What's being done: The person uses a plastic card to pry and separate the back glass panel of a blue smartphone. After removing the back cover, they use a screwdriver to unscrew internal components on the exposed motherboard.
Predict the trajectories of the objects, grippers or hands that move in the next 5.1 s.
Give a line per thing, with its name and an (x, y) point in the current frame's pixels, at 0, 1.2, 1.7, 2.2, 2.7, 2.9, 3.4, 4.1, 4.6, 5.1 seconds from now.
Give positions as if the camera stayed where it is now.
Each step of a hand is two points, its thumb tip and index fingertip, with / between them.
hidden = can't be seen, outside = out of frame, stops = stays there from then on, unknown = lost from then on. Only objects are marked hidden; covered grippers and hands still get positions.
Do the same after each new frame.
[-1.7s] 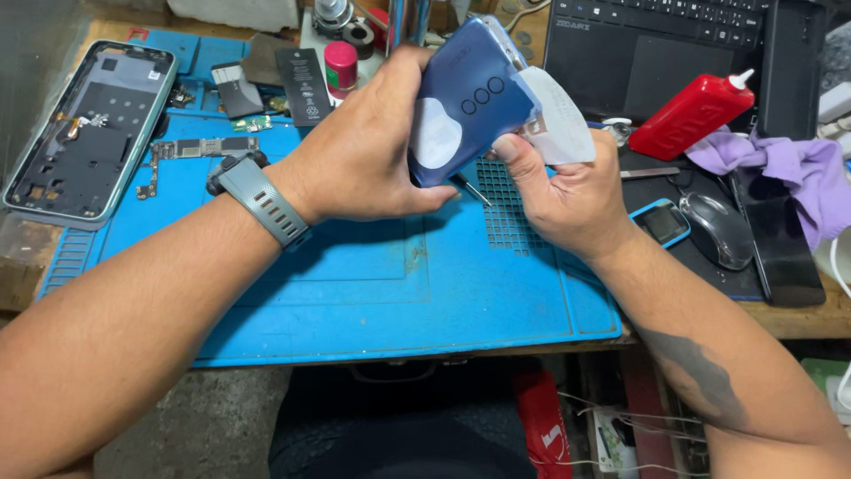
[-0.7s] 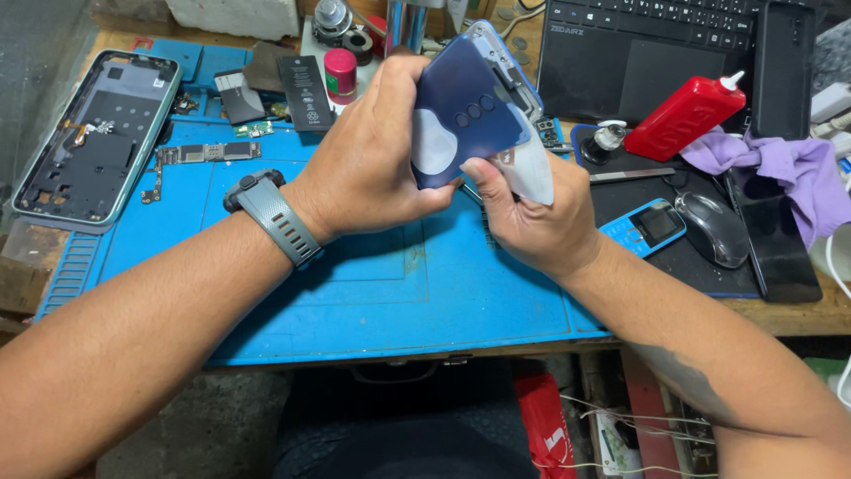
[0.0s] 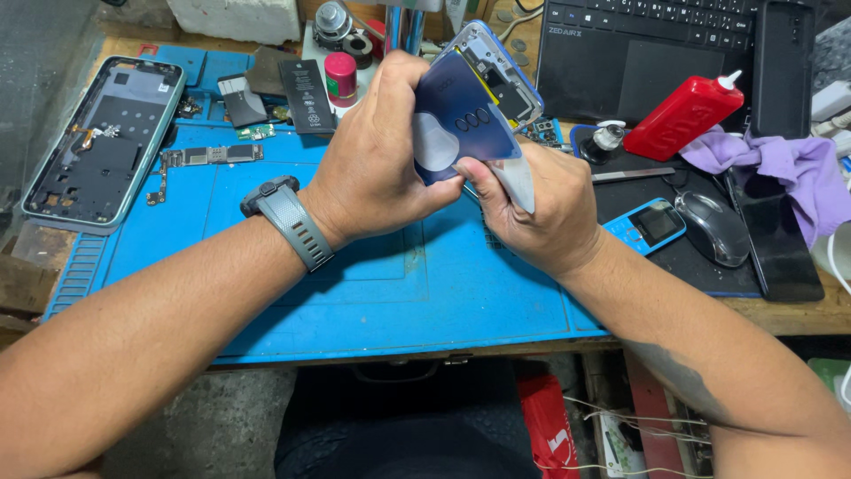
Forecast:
blue smartphone body: (495, 80) (461, 57) (457, 62) (474, 74) (471, 90) (478, 105) (454, 154) (449, 121) (453, 109) (461, 109)
blue back cover with Apple sticker: (455, 120) (434, 97) (435, 95) (477, 117) (462, 141) (470, 145) (454, 185) (459, 163) (463, 163) (466, 164)
white plastic pry card: (515, 180) (504, 150) (498, 162) stops
left hand: (458, 176)/(436, 78) (451, 157)/(413, 60) (456, 156)/(412, 56) (469, 186)/(464, 82) (422, 122)/(453, 119) (434, 123)/(458, 124) (442, 128)/(449, 150) (371, 120)/(509, 86) (419, 127)/(492, 105) (435, 125)/(496, 110)
right hand: (460, 166)/(481, 166) (502, 175)/(523, 132) (524, 133)/(557, 51) (500, 148)/(542, 61) (513, 132)/(544, 102) (499, 158)/(528, 79) (459, 201)/(482, 167) (475, 164)/(492, 144) (475, 171)/(480, 154) (477, 174)/(475, 152)

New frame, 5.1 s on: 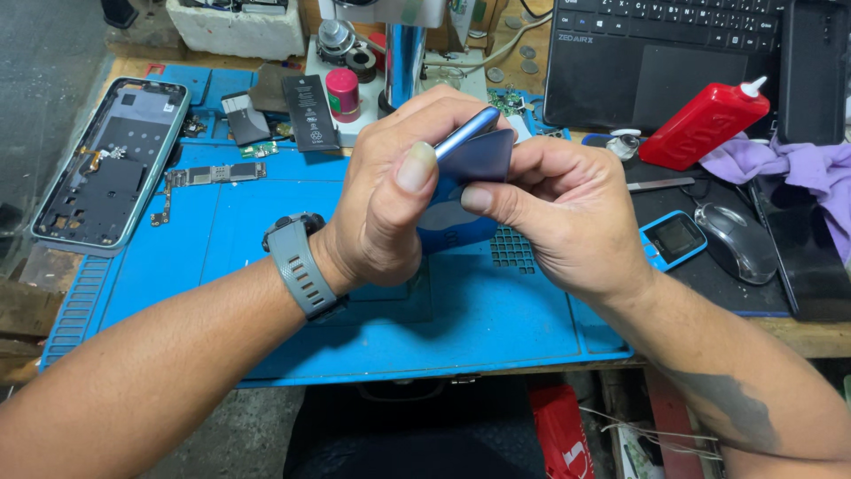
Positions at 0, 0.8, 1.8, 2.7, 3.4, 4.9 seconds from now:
blue smartphone body: (455, 141) (452, 145) (433, 140) (396, 108) (390, 80) (378, 100)
blue back cover with Apple sticker: (465, 193) (459, 199) (447, 209) (434, 198) (431, 188) (397, 212)
left hand: (422, 167)/(496, 137) (412, 165)/(495, 138) (394, 151)/(478, 140) (353, 97)/(426, 106) (359, 56)/(439, 103) (350, 45)/(422, 120)
right hand: (479, 198)/(477, 176) (479, 204)/(484, 194) (480, 214)/(487, 208) (469, 220)/(474, 210) (464, 205)/(457, 170) (437, 182)/(467, 59)

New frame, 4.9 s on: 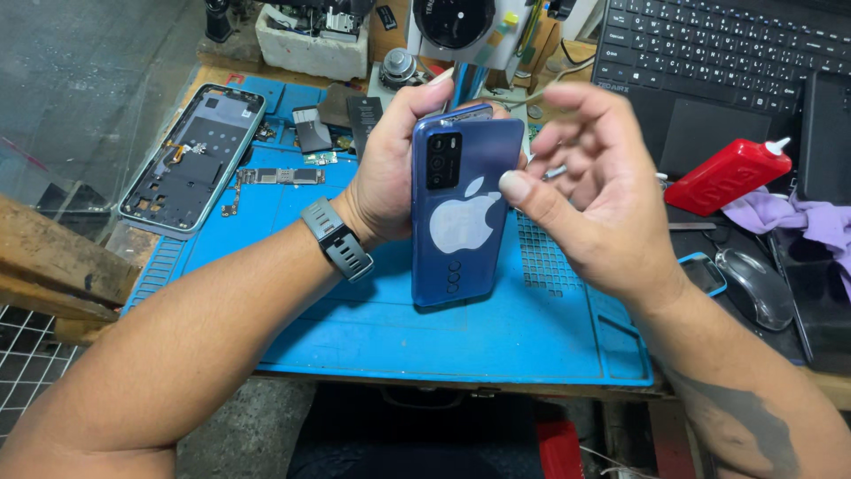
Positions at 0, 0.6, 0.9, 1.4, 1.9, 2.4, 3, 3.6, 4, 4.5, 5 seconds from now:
blue smartphone body: (459, 114) (424, 105) (429, 107) (427, 119) (420, 117) (415, 125) (418, 122) (432, 156) (434, 155) (422, 128) (420, 184)
blue back cover with Apple sticker: (461, 210) (445, 193) (452, 198) (461, 207) (457, 204) (458, 223) (460, 225) (445, 235) (449, 238) (439, 224) (389, 243)
left hand: (442, 68)/(494, 134) (406, 47)/(456, 119) (417, 54)/(457, 120) (430, 70)/(457, 119) (429, 64)/(450, 115) (431, 76)/(442, 124) (433, 78)/(441, 128) (453, 106)/(462, 137) (455, 105)/(460, 145) (428, 74)/(446, 125) (406, 97)/(454, 148)
right hand: (506, 185)/(542, 88) (470, 210)/(470, 167) (455, 216)/(447, 186) (449, 218)/(440, 216) (442, 234)/(434, 234) (443, 247)/(434, 244) (442, 262)/(436, 257) (458, 217)/(472, 175) (470, 231)/(473, 188) (464, 264)/(452, 194) (415, 387)/(413, 255)

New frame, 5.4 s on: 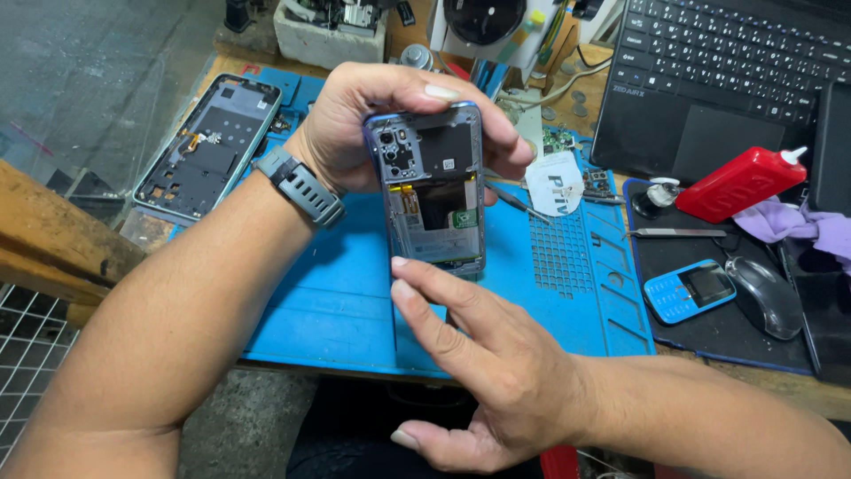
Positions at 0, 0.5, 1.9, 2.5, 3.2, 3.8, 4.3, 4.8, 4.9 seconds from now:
blue smartphone body: (433, 193) (429, 189) (452, 200) (430, 218) (439, 210) (451, 199) (441, 192) (428, 186) (426, 188)
blue back cover with Apple sticker: (391, 253) (386, 242) (498, 253) (501, 253) (517, 229) (540, 211) (668, 152) (538, 188) (499, 187)
left hand: (425, 96)/(495, 137) (426, 90)/(498, 129) (499, 105)/(487, 156) (488, 95)/(482, 151) (474, 66)/(491, 148) (463, 75)/(501, 126) (446, 85)/(509, 112) (396, 28)/(481, 95) (384, 22)/(485, 96)
right hand: (406, 431)/(398, 291) (398, 438)/(385, 327) (474, 247)/(476, 220) (475, 258)/(475, 234) (521, 185)/(512, 140) (541, 166)/(535, 136) (663, 121)/(675, 95) (540, 184)/(535, 168) (511, 215)/(506, 194)

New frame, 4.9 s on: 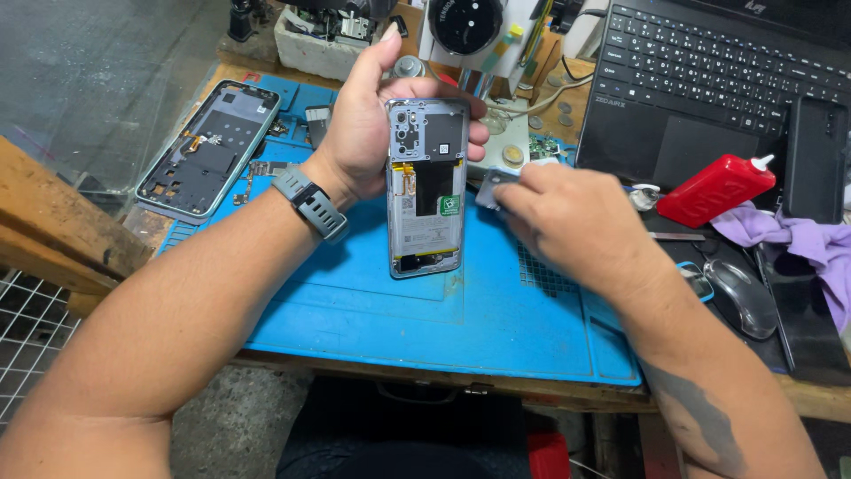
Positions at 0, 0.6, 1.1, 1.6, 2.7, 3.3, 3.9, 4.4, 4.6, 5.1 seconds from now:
blue smartphone body: (427, 188) (440, 194) (446, 192) (442, 190) (483, 188) (469, 268) (452, 266) stops
blue back cover with Apple sticker: (496, 190) (490, 230) hidden hidden (562, 237) (753, 105) (615, 136) (566, 172) (565, 175) (467, 255)
left hand: (391, 31)/(485, 103) (407, 39)/(518, 116) (408, 35)/(530, 121) (400, 30)/(528, 119) (521, 91)/(538, 119) (513, 289)/(542, 253) (440, 109)/(483, 79) (472, 78)/(534, 78) (477, 87)/(497, 20) (502, 330)/(460, 204)
right hand: (507, 217)/(503, 197) (445, 241)/(468, 130) (409, 262)/(417, 143) (419, 225)/(467, 85) (574, 257)/(583, 197) (849, 164)/(652, 122) (672, 198)/(529, 175) (633, 220)/(509, 183) (635, 226)/(507, 188) (497, 357)/(519, 149)

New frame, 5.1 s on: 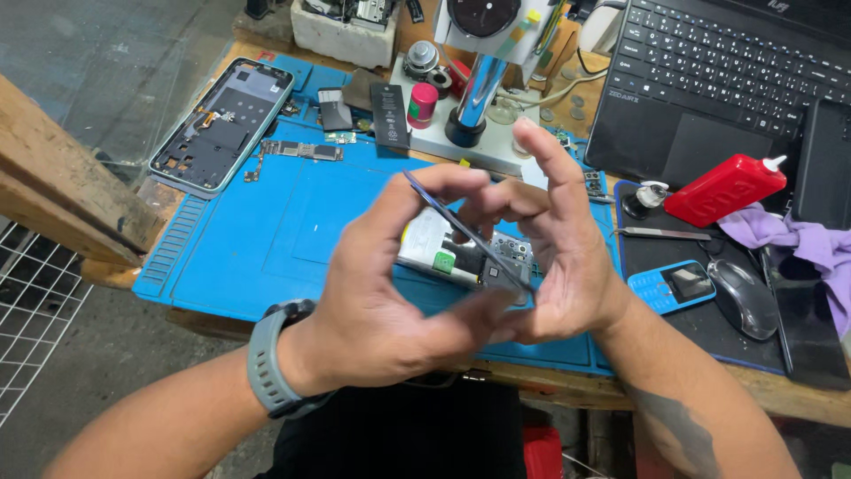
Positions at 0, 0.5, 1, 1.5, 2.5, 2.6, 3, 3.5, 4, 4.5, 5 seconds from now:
blue smartphone body: (459, 255) (459, 255) (459, 255) (475, 246) (473, 250) (475, 247) (492, 246) (467, 258) (448, 278) stops
blue back cover with Apple sticker: (472, 236) (339, 184) (180, 184) (256, 170) stops
black electric screwdriver: hidden hidden hidden hidden hidden hidden (716, 297) (742, 340) (513, 443) (505, 452) (503, 451)
left hand: (504, 311)/(467, 184) (443, 255)/(363, 87) (367, 233)/(343, 138) (458, 279)/(472, 201) (439, 287)/(458, 204) (439, 285)/(458, 202) (472, 273)/(464, 211) (474, 287)/(443, 228) (492, 308)/(432, 249) (510, 325)/(422, 264) (514, 323)/(418, 267)
right hand: (499, 339)/(527, 133) (501, 302)/(532, 138) (577, 184)/(598, 177) (617, 85)/(633, 64) (668, 22)/(690, 28) unknown

